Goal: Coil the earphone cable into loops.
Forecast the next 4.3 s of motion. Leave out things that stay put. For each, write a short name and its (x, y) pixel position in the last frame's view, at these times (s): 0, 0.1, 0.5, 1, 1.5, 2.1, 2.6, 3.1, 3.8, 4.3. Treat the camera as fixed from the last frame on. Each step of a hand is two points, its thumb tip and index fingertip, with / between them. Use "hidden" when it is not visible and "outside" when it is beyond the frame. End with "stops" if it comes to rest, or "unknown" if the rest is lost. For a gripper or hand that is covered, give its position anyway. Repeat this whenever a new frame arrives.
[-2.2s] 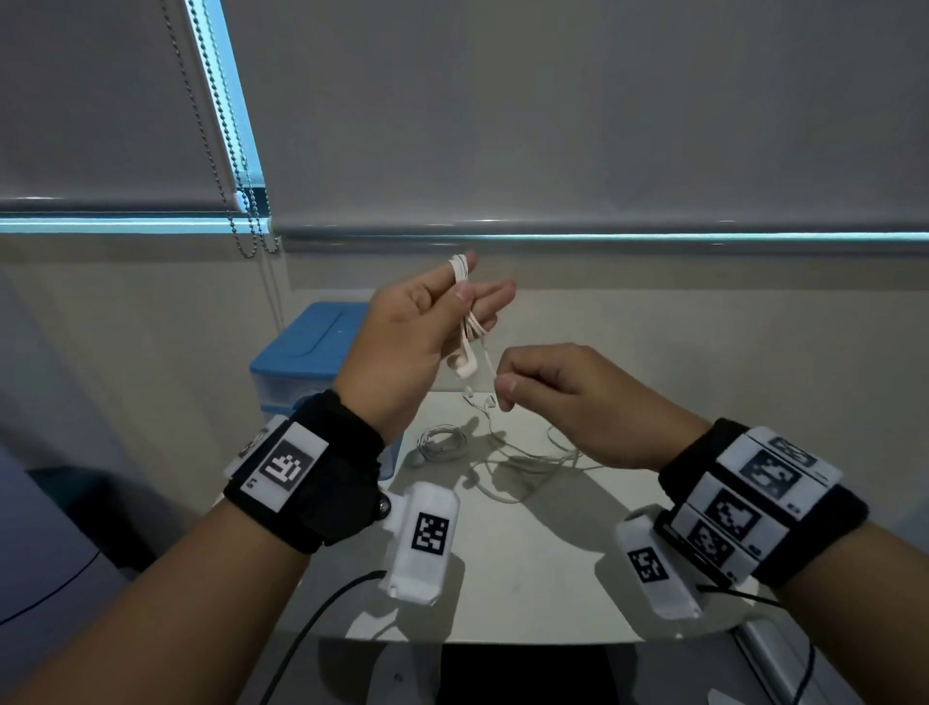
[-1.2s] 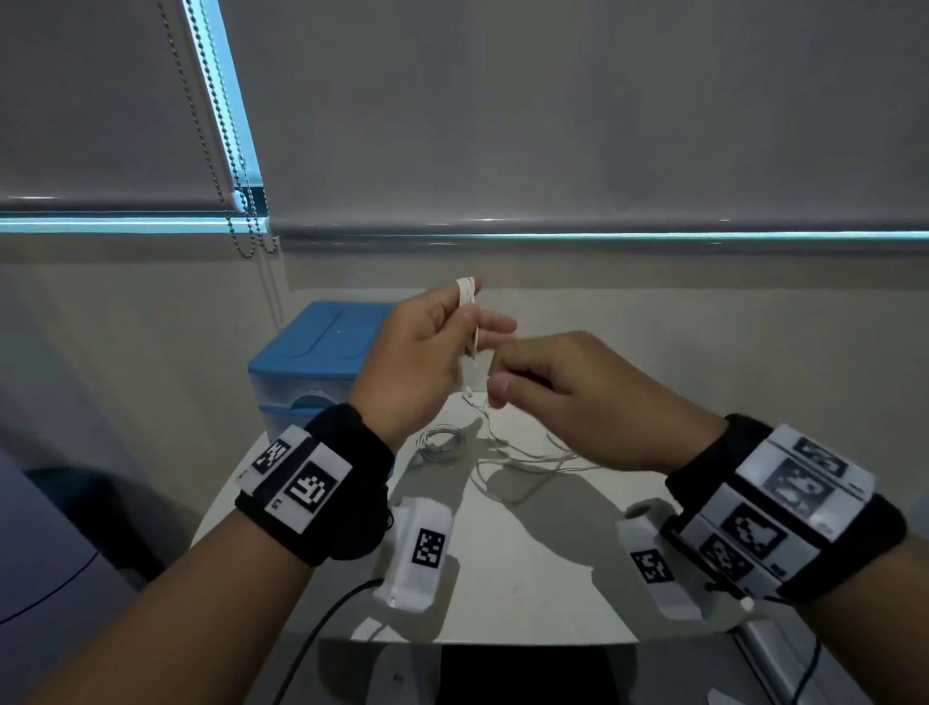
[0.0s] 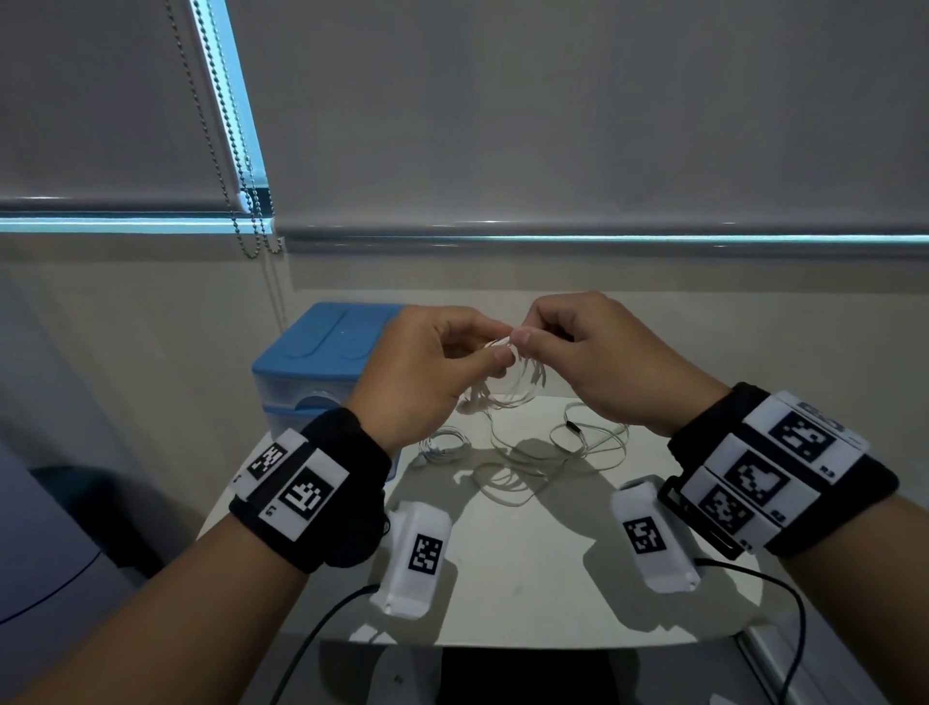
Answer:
white earphones: (505, 375) (507, 375) (506, 366) (501, 368) (498, 363) (491, 365) (478, 388) (446, 450) (454, 526) (454, 527)
left hand: (511, 351)/(517, 337) (506, 349)/(514, 342) (499, 343)/(509, 332) (497, 342)/(504, 326) (485, 348)/(493, 333) (472, 340)/(484, 326) (466, 367)/(474, 357) (446, 451)/(449, 442) (432, 526)/(446, 517) (457, 523)/(441, 490)
right hand: (515, 330)/(530, 360) (514, 330)/(531, 362) (540, 350)/(536, 357) (503, 357)/(498, 348) (519, 356)/(512, 313) (511, 365)/(503, 325) (496, 393)/(494, 376) (464, 462)/(463, 453) (485, 525)/(473, 515) (467, 514)/(478, 499)

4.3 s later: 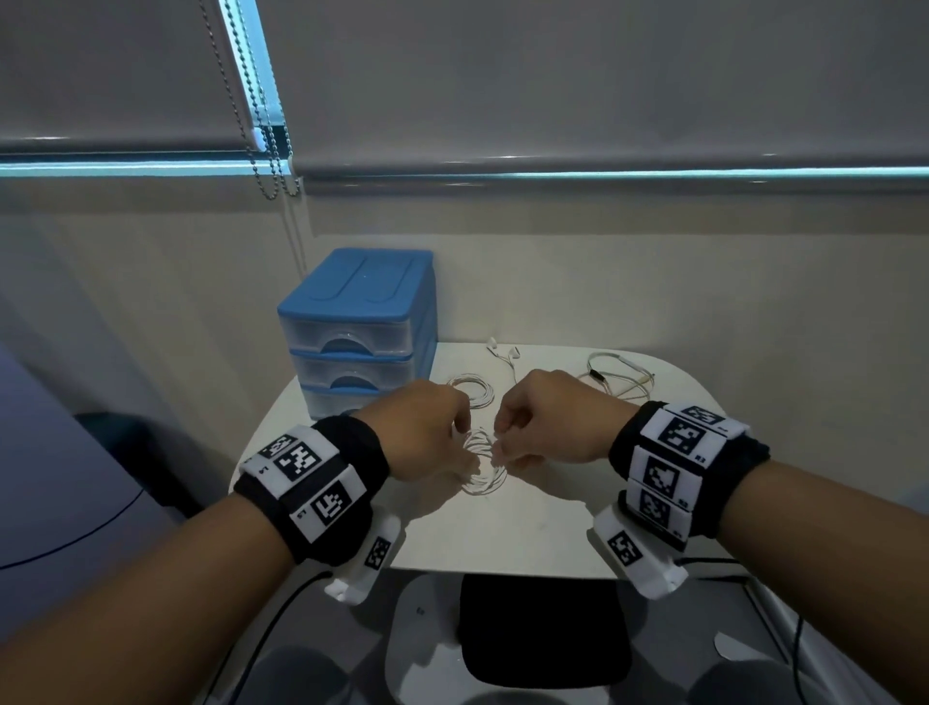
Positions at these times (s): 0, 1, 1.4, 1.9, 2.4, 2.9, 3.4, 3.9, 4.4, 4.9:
beige flat-cable earphones: (610, 378) (544, 410) (569, 415) (624, 393) (657, 354) (647, 363) (605, 323) (594, 330) (611, 321) (524, 274)
left hand: (482, 464)/(466, 433) (525, 389)/(534, 382) (551, 400)/(549, 400) (573, 385)/(555, 367) (619, 276)/(615, 298) (564, 242)/(573, 280) (574, 224)/(587, 287) (544, 214)/(561, 261) (538, 234)/(529, 285) (495, 209)/(526, 169)
right hand: (492, 455)/(503, 442) (565, 416)/(568, 405) (572, 419)/(578, 413) (614, 385)/(622, 376) (658, 274)/(658, 270) (607, 271)/(621, 278) (600, 227)/(648, 239) (579, 290)/(579, 273) (589, 224)/(593, 256) (554, 270)/(560, 301)

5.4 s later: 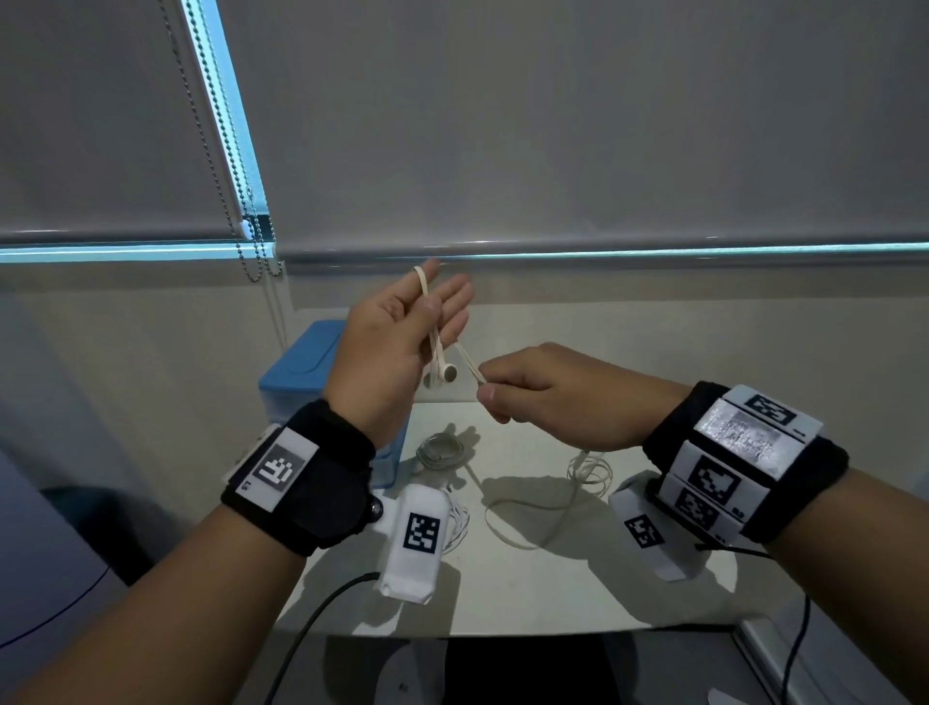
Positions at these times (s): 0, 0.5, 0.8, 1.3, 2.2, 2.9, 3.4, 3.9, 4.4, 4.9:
beige flat-cable earphones: (447, 353) (485, 380) (467, 371) (442, 332) (439, 322) (516, 362) (458, 329) (465, 348) (469, 339) (504, 343)
left hand: (431, 299)/(431, 263) (482, 364)/(525, 376) (483, 317)/(526, 331) (431, 294)/(438, 255) (440, 258)/(486, 242) (502, 344)/(518, 378) (448, 281)/(480, 314) (459, 284)/(504, 337) (477, 314)/(494, 273) (492, 355)/(503, 358)
right hand: (478, 388)/(510, 422) (510, 336)/(560, 348) (516, 325)/(537, 374) (484, 390)/(515, 434) (519, 346)/(533, 385) (540, 349)/(548, 379) (558, 365)/(549, 379) (511, 308)/(506, 328) (504, 376)/(497, 408) (540, 281)/(561, 318)

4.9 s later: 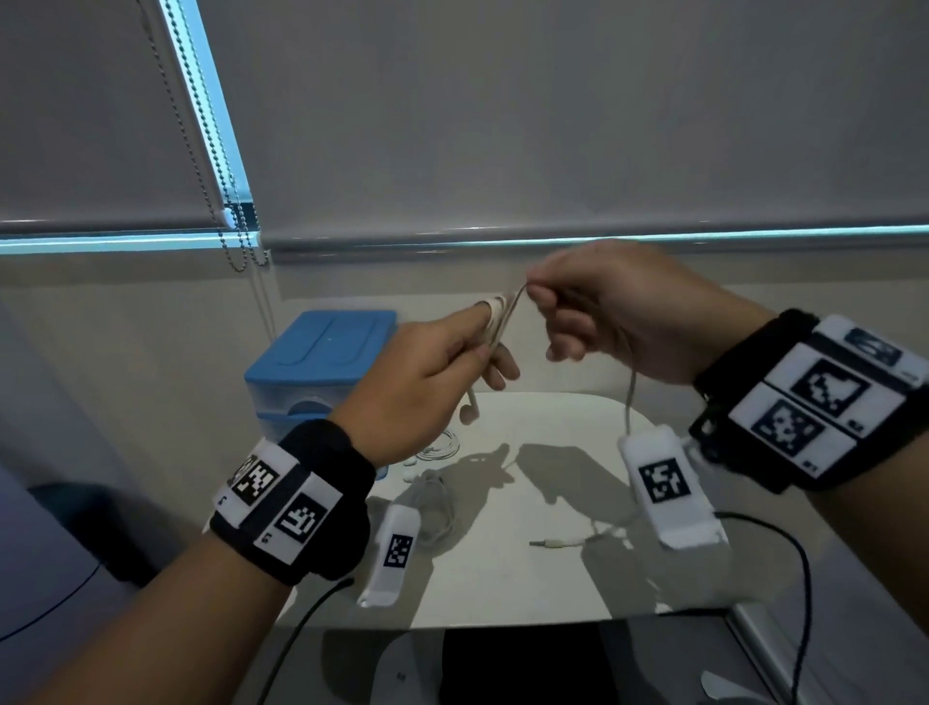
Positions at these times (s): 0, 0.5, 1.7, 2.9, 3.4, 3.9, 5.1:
beige flat-cable earphones: (493, 331) (453, 332) (481, 316) (479, 349) (480, 369) (484, 358) (484, 335)
left hand: (482, 344)/(494, 347) (464, 295)/(489, 312) (484, 312)/(504, 314) (483, 299)/(482, 367) (478, 348)/(478, 338) (469, 326)/(488, 319) (468, 311)/(477, 285)
right hand: (530, 267)/(552, 304) (537, 308)/(500, 258) (514, 259)/(547, 303) (493, 328)/(474, 285) (493, 337)/(514, 377) (491, 327)/(499, 367) (496, 321)/(482, 307)

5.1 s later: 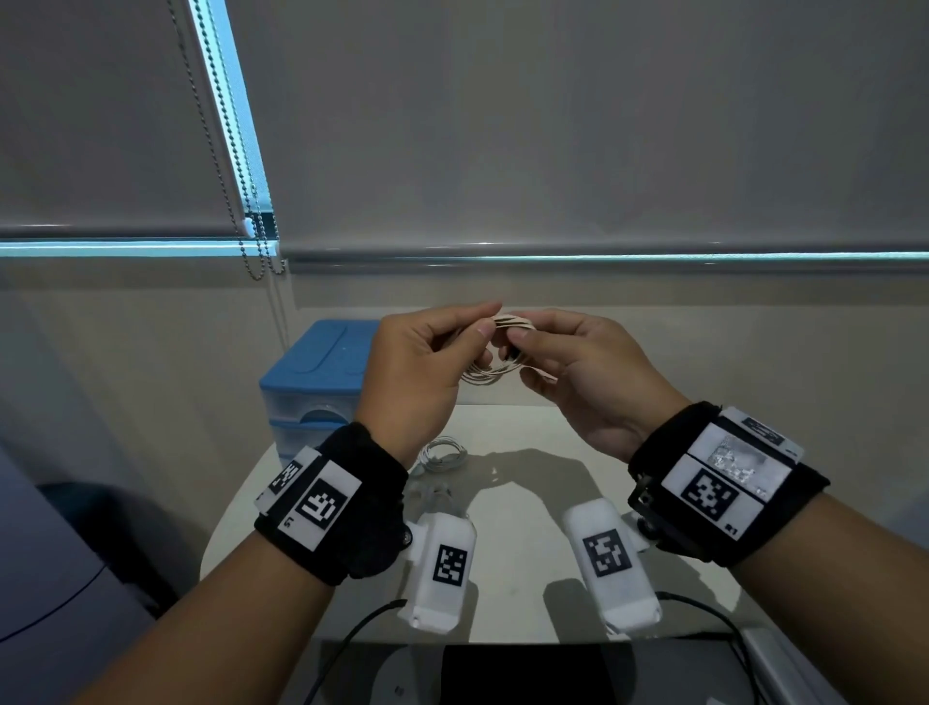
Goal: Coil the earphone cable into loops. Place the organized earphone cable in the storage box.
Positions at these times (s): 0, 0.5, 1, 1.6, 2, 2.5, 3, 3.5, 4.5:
beige flat-cable earphones: (498, 350) (511, 350) (521, 398) (537, 444) (525, 487) (535, 474) (539, 510) (537, 511) hidden
left hand: (483, 326)/(493, 300) (495, 329)/(501, 307) (509, 376)/(518, 366) (530, 445)/(531, 431) (504, 485)/(512, 479) (510, 453)/(524, 469) (507, 473)/(522, 487) (517, 489)/(522, 500) (296, 403)/(302, 403)
right hand: (511, 336)/(497, 323) (541, 340)/(535, 307) (530, 410)/(529, 368) (547, 456)/(539, 429) (529, 502)/(521, 473) (539, 481)/(531, 459) (559, 463)/(549, 464) (536, 489)/(534, 474) (388, 418)/(356, 366)

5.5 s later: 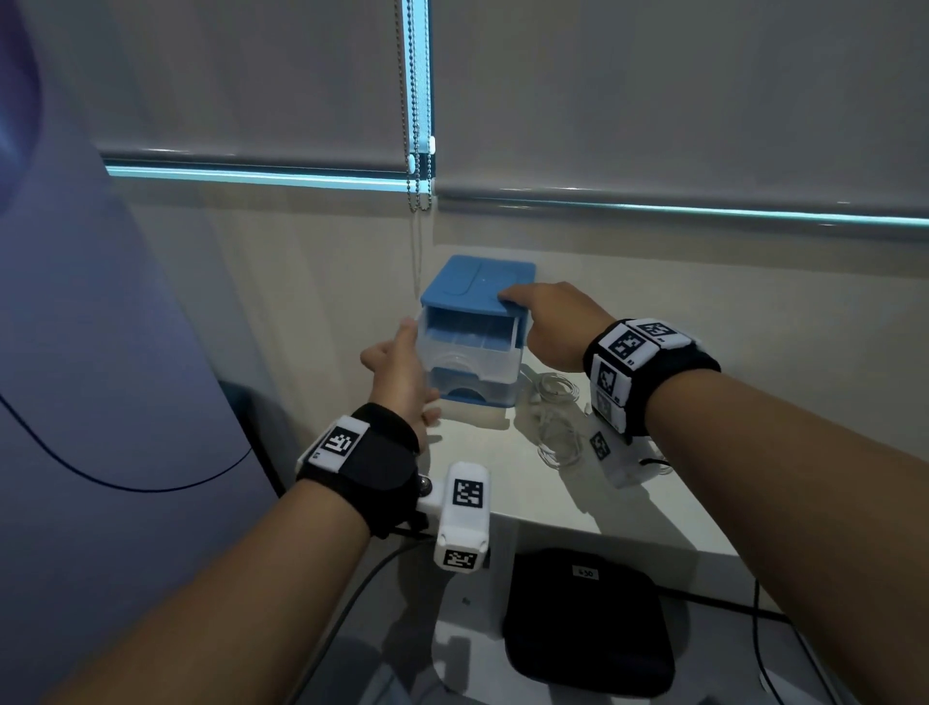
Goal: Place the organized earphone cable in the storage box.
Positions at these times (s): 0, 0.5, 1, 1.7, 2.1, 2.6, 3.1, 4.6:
white earphones: (557, 439) (557, 439) (549, 442) (554, 365) (510, 278) (473, 336) (480, 348) (466, 330)
left hand: (407, 321)/(407, 344) (417, 318)/(426, 282) (417, 320)/(427, 285) (420, 335)/(431, 291) (420, 341)/(434, 293) (414, 345)/(428, 296) stops
right hand: (549, 324)/(511, 302) (550, 358)/(543, 366) (564, 448)/(583, 453) (563, 357)/(567, 371) (520, 268)/(523, 280) (485, 351)/(498, 346) (477, 363)/(453, 356) (477, 333)/(460, 328)

